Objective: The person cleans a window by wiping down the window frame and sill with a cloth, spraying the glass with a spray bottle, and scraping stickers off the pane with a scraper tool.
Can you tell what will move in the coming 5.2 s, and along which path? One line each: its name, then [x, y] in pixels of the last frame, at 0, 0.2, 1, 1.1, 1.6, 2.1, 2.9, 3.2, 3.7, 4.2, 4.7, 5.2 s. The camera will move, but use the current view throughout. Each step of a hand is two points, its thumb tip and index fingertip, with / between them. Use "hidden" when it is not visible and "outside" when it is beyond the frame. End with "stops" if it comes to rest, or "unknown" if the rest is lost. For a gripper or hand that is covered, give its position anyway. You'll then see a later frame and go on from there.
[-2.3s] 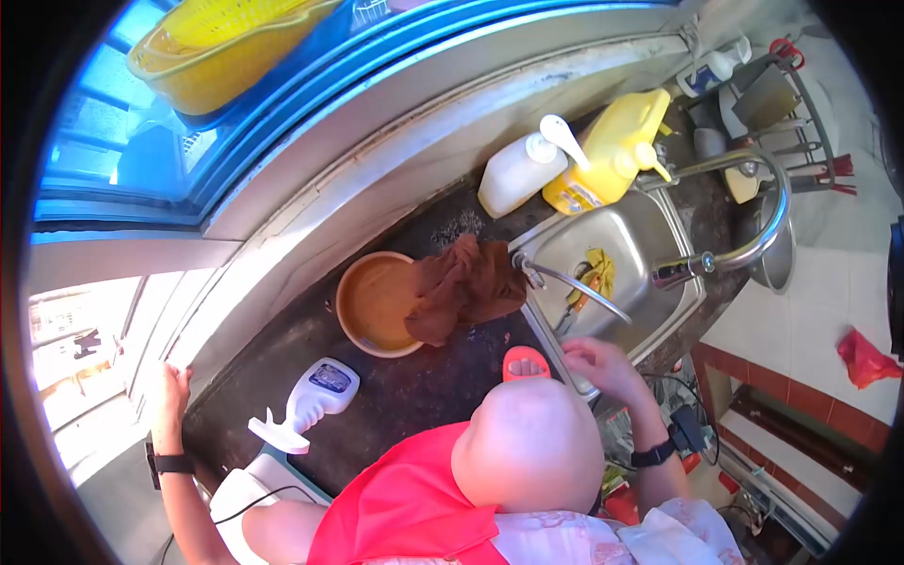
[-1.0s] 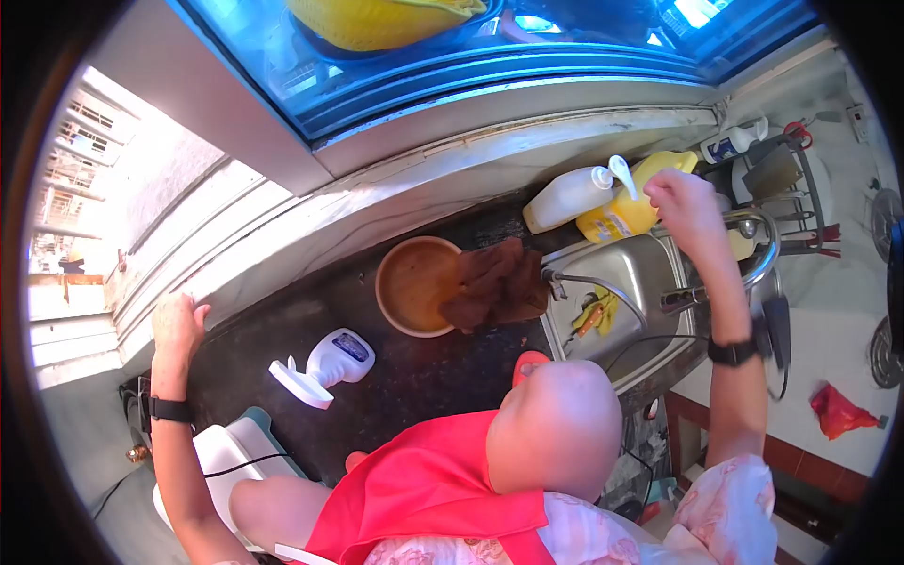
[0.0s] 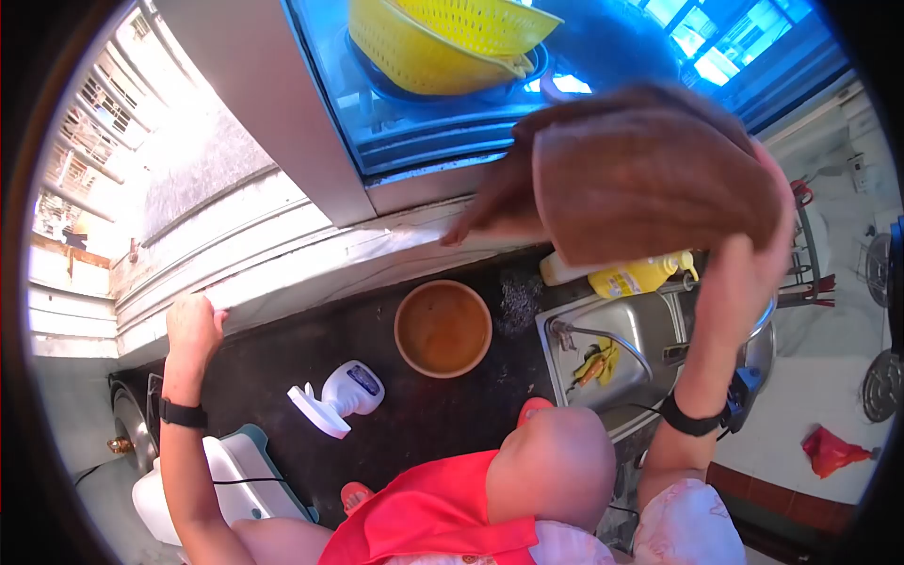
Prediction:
brown cloth: [643, 177] [542, 159] [640, 130] [518, 101] [710, 148] hidden [738, 105] hidden hidden hidden outside hidden
left hand: [219, 316]/[204, 316] [221, 317]/[206, 318] [226, 312]/[209, 312] [261, 291]/[242, 282] [294, 298]/[276, 249] [300, 295]/[278, 259] [303, 295]/[277, 260] [305, 294]/[277, 263] [181, 4]/outside unknown
right hand: [696, 212]/[735, 148] [510, 195]/[517, 145] [609, 145]/[623, 120] [544, 126]/[548, 93] [719, 132]/[732, 140] unknown

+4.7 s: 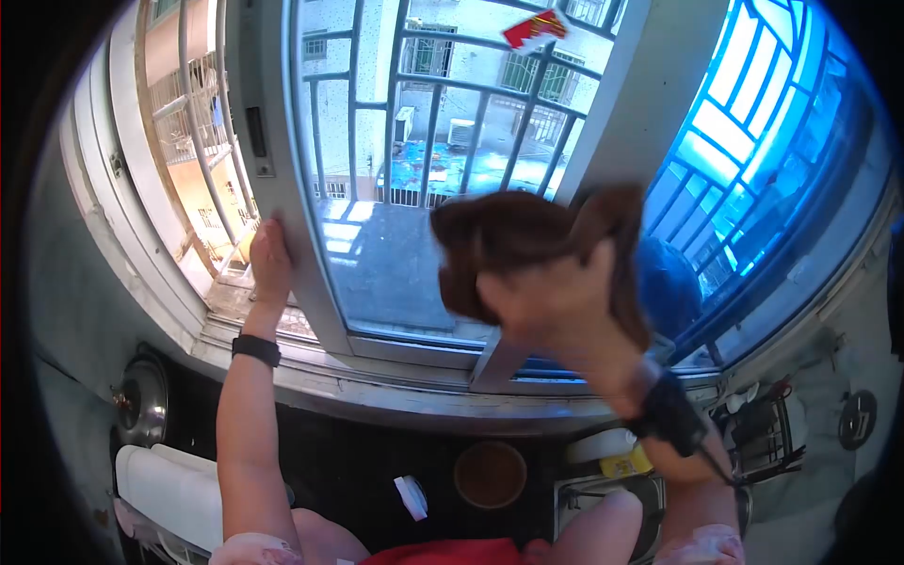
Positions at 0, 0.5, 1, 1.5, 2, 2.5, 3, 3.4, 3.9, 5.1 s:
brown cloth: [537, 254] outside [376, 326] [424, 321] [430, 396] stops
sliding glass window panel with latch: [487, 120] [375, 76] [345, 72] [331, 80] [341, 73] [343, 7] stops
left hand: [265, 221]/[282, 219] [177, 217]/[195, 211] [174, 220]/[193, 213] [177, 224]/[198, 218] [183, 223]/[201, 216] [181, 222]/[198, 212] [188, 222]/[198, 216] [188, 220]/[196, 221] [185, 209]/[192, 212] [193, 194]/[203, 197]
right hand: [504, 277]/[496, 264] outside [346, 353]/[340, 346] [396, 335]/[393, 317] [400, 317]/[405, 306] [406, 189]/[417, 174] [408, 176]/[431, 171] [617, 418]/[625, 431] outside [570, 542]/[573, 539]

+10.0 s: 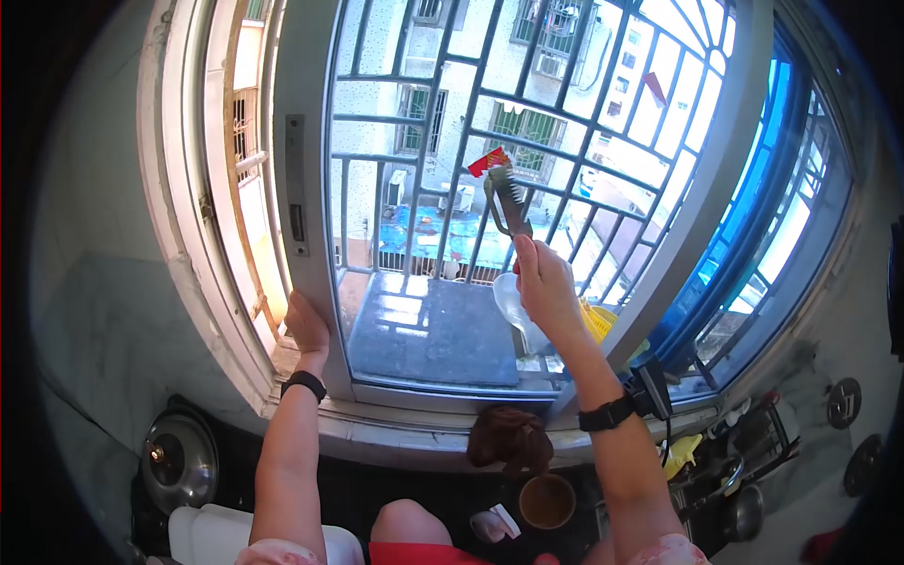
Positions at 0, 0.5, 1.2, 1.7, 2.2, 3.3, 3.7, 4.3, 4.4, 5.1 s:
serrated metal scraper with orange handle: [518, 230] [493, 241] [515, 239] [503, 246] [503, 237] [565, 177] [551, 184] [554, 174] [556, 153] [446, 208]
right hand: [520, 241]/[519, 271] [495, 248]/[490, 279] [505, 272]/[521, 263] [503, 266]/[504, 266] [499, 256]/[499, 260] [554, 197]/[574, 204] [551, 200]/[571, 202] [553, 190]/[579, 187] [544, 178]/[570, 167] [484, 189]/[485, 179]

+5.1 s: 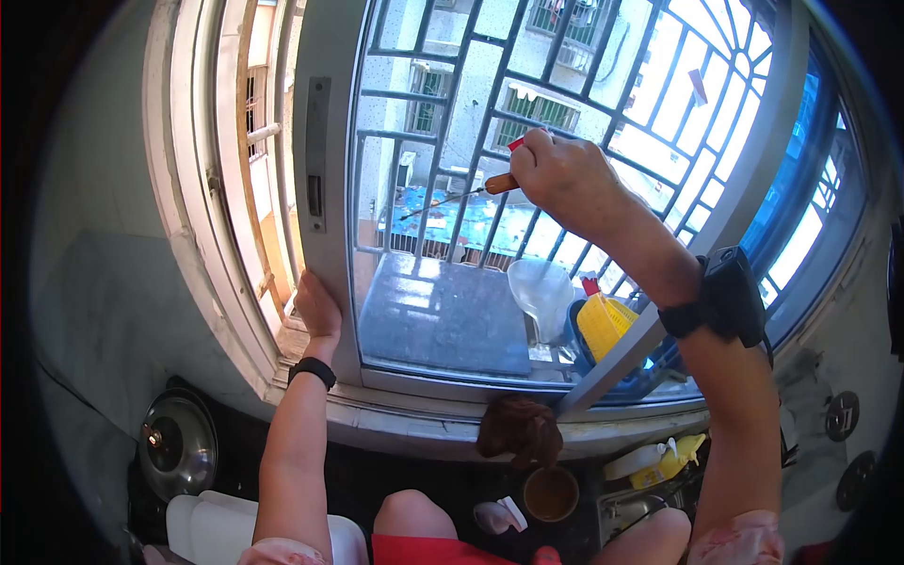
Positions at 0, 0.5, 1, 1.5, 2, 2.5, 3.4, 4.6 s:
serrated metal scraper with orange handle: [484, 188] [520, 117] [484, 162] [479, 152] [492, 150] [527, 97] [540, 104] [485, 138]
right hand: [526, 171]/[529, 159] [525, 153]/[531, 137] [524, 161]/[528, 143] [517, 150]/[530, 144] [514, 159]/[534, 125] [536, 128]/[542, 104] [540, 134]/[569, 103] [519, 159]/[535, 144]

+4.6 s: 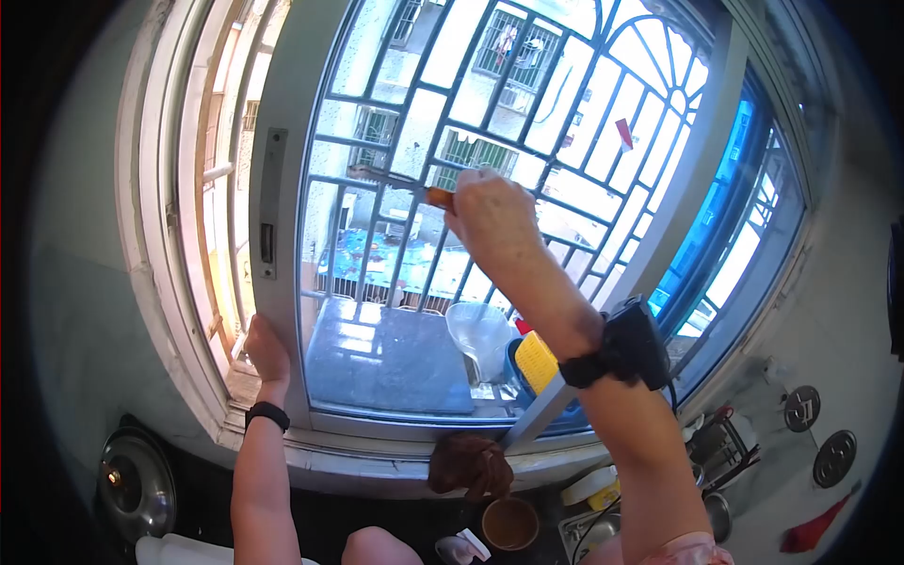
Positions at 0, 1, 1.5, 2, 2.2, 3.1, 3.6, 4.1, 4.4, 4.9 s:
serrated metal scraper with orange handle: [425, 194] [452, 184] [478, 171] [542, 191] [556, 204] [668, 445] [706, 488] [685, 524] [697, 523] [598, 394]
torn red sticker with gold print: hidden hidden hidden [481, 195] [491, 199] [645, 462] hidden hidden hidden hidden
left hand: [256, 317]/[269, 315] [257, 315]/[269, 317] [257, 316]/[271, 315] [256, 317]/[270, 320] [256, 317]/[271, 321] [246, 308]/[236, 305] [251, 309]/[239, 310] [247, 309]/[234, 308] [254, 312]/[248, 312] [255, 315]/[264, 309]
right hand: [455, 213]/[470, 199] [462, 207]/[475, 204] [468, 205]/[473, 206] [496, 205]/[495, 202] [515, 211]/[514, 209] [659, 462]/[661, 461] [703, 502]/[709, 498] [685, 531]/[686, 529] [694, 530]/[697, 531] [596, 406]/[592, 408]

